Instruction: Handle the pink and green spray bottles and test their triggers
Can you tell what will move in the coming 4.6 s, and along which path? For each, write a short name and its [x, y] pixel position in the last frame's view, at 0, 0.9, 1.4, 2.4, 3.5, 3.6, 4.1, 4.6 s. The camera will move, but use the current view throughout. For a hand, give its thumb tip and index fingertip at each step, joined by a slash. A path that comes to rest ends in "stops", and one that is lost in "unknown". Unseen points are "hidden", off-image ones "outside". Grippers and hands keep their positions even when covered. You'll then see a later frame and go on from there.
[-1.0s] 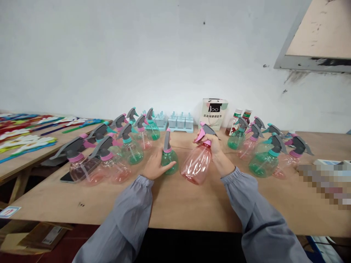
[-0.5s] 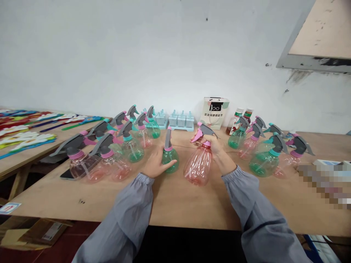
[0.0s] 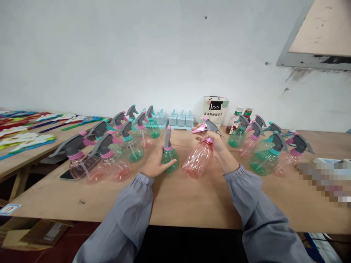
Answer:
pink spray bottle: [199, 156] [214, 140] [221, 134] [217, 134] stops
green spray bottle with pink collar: [169, 156] [169, 156] [169, 156] [192, 167] [186, 163] stops
pink spray bottle: [114, 163] [114, 163] [114, 163] [114, 163] [163, 151] stops
left hand: [174, 160]/[169, 140] [174, 159]/[169, 145] [174, 159]/[170, 146] [125, 152]/[92, 142] [171, 156]/[164, 142] stops
right hand: [203, 137]/[200, 129] [207, 146]/[217, 135] [213, 140]/[227, 135] [189, 152]/[189, 139] [187, 139]/[185, 132] [187, 139]/[185, 132] [185, 141]/[182, 135] [187, 141]/[186, 136]

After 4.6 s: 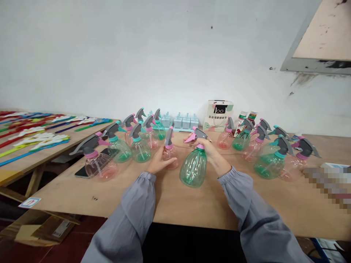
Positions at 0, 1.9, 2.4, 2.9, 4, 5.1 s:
green spray bottle with pink collar: [194, 164] [221, 152] [235, 152] [234, 148] stops
pink spray bottle: [169, 153] [171, 153] [171, 152] [171, 153] [192, 163] [191, 164]
green spray bottle with teal collar: [140, 148] [140, 148] [140, 148] [140, 148] [140, 143] [165, 155]
left hand: [176, 158]/[171, 144] [176, 157]/[171, 146] [176, 158]/[171, 144] [177, 158]/[173, 145] [150, 144]/[133, 136] [168, 151]/[166, 147]
right hand: [194, 143]/[193, 139] [224, 137]/[225, 137] [236, 136]/[237, 135] unknown

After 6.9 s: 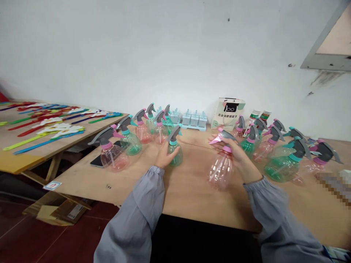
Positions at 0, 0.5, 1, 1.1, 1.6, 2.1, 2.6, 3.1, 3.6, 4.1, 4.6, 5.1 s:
pink spray bottle: [222, 165] [258, 164] stops
green spray bottle with teal collar: [174, 151] [175, 151] [179, 152] [187, 152] [197, 156] [199, 156] [197, 158] [196, 161] [195, 162] [196, 162] [197, 156] [211, 146]
pink spray bottle: [161, 131] [161, 131] [161, 131] [161, 131] [161, 131] [162, 131] [171, 146] stops
left hand: [178, 147]/[175, 142] [178, 147]/[175, 142] [180, 148]/[179, 139] [187, 153]/[187, 142] [180, 146]/[173, 135] [169, 134]/[161, 127] [176, 147]/[168, 139] [179, 148]/[172, 140] stops
right hand: [220, 138]/[216, 138] [265, 145]/[268, 151] [260, 160]/[276, 145] [220, 156]/[226, 141] [191, 139]/[190, 132] [197, 139]/[194, 134] [199, 138]/[193, 133] [199, 141]/[196, 137] [198, 143]/[194, 139] [200, 142]/[197, 140] [200, 138]/[198, 138] [209, 135]/[212, 131]

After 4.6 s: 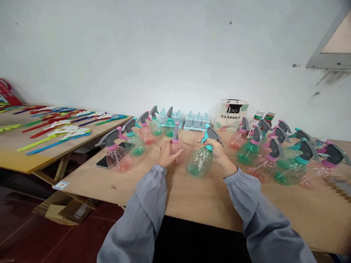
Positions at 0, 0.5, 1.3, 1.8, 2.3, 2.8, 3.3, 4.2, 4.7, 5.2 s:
green spray bottle with teal collar: [200, 158] [213, 148] [223, 136] stops
pink spray bottle: [176, 148] [176, 148] [176, 148] [197, 158] [201, 157] [198, 156] [196, 161] hidden hidden [193, 161]
green spray bottle with teal collar: [169, 125] [169, 125] [169, 125] [169, 125] [172, 126] [168, 142] [170, 149] stops
left hand: [181, 150]/[175, 141] [181, 150]/[175, 141] [182, 151]/[176, 141] [194, 157]/[189, 145] [181, 121]/[176, 119] [175, 143]/[173, 136] [179, 153]/[175, 142] [176, 150]/[172, 141] stops
right hand: [203, 140]/[201, 140] [212, 137]/[214, 133] [215, 137]/[230, 131] [189, 143]/[189, 133] [193, 144]/[191, 135] [199, 134]/[198, 130] [193, 143]/[190, 141] unknown

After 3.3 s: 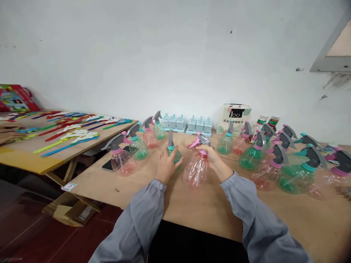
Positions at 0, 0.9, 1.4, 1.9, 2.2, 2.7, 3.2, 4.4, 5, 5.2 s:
pink spray bottle: [196, 166] hidden hidden [194, 165] [196, 166] [233, 156] [232, 151] stops
green spray bottle with teal collar: [172, 153] [171, 151] [171, 150] [171, 150] [171, 150] [171, 150] [171, 151] [199, 161] [201, 163] [200, 165]
pink spray bottle: [122, 159] [122, 159] [122, 159] [122, 159] [122, 159] [122, 159] [122, 159] [131, 160] [170, 147] [171, 149]
left hand: [181, 157]/[177, 146] [178, 154]/[175, 145] [178, 154]/[175, 145] [178, 154]/[175, 145] [178, 154]/[175, 145] [178, 154]/[175, 145] [180, 156]/[177, 145] [137, 162]/[126, 154] [176, 153]/[166, 144] [177, 154]/[169, 145]

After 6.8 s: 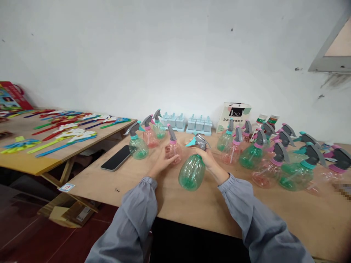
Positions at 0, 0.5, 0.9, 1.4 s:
green spray bottle with teal collar: [193, 168] [194, 168] [203, 170] [240, 168]
right hand: [193, 150]/[193, 148] [192, 153]/[194, 152] [203, 155]/[202, 150] [240, 151]/[253, 142]

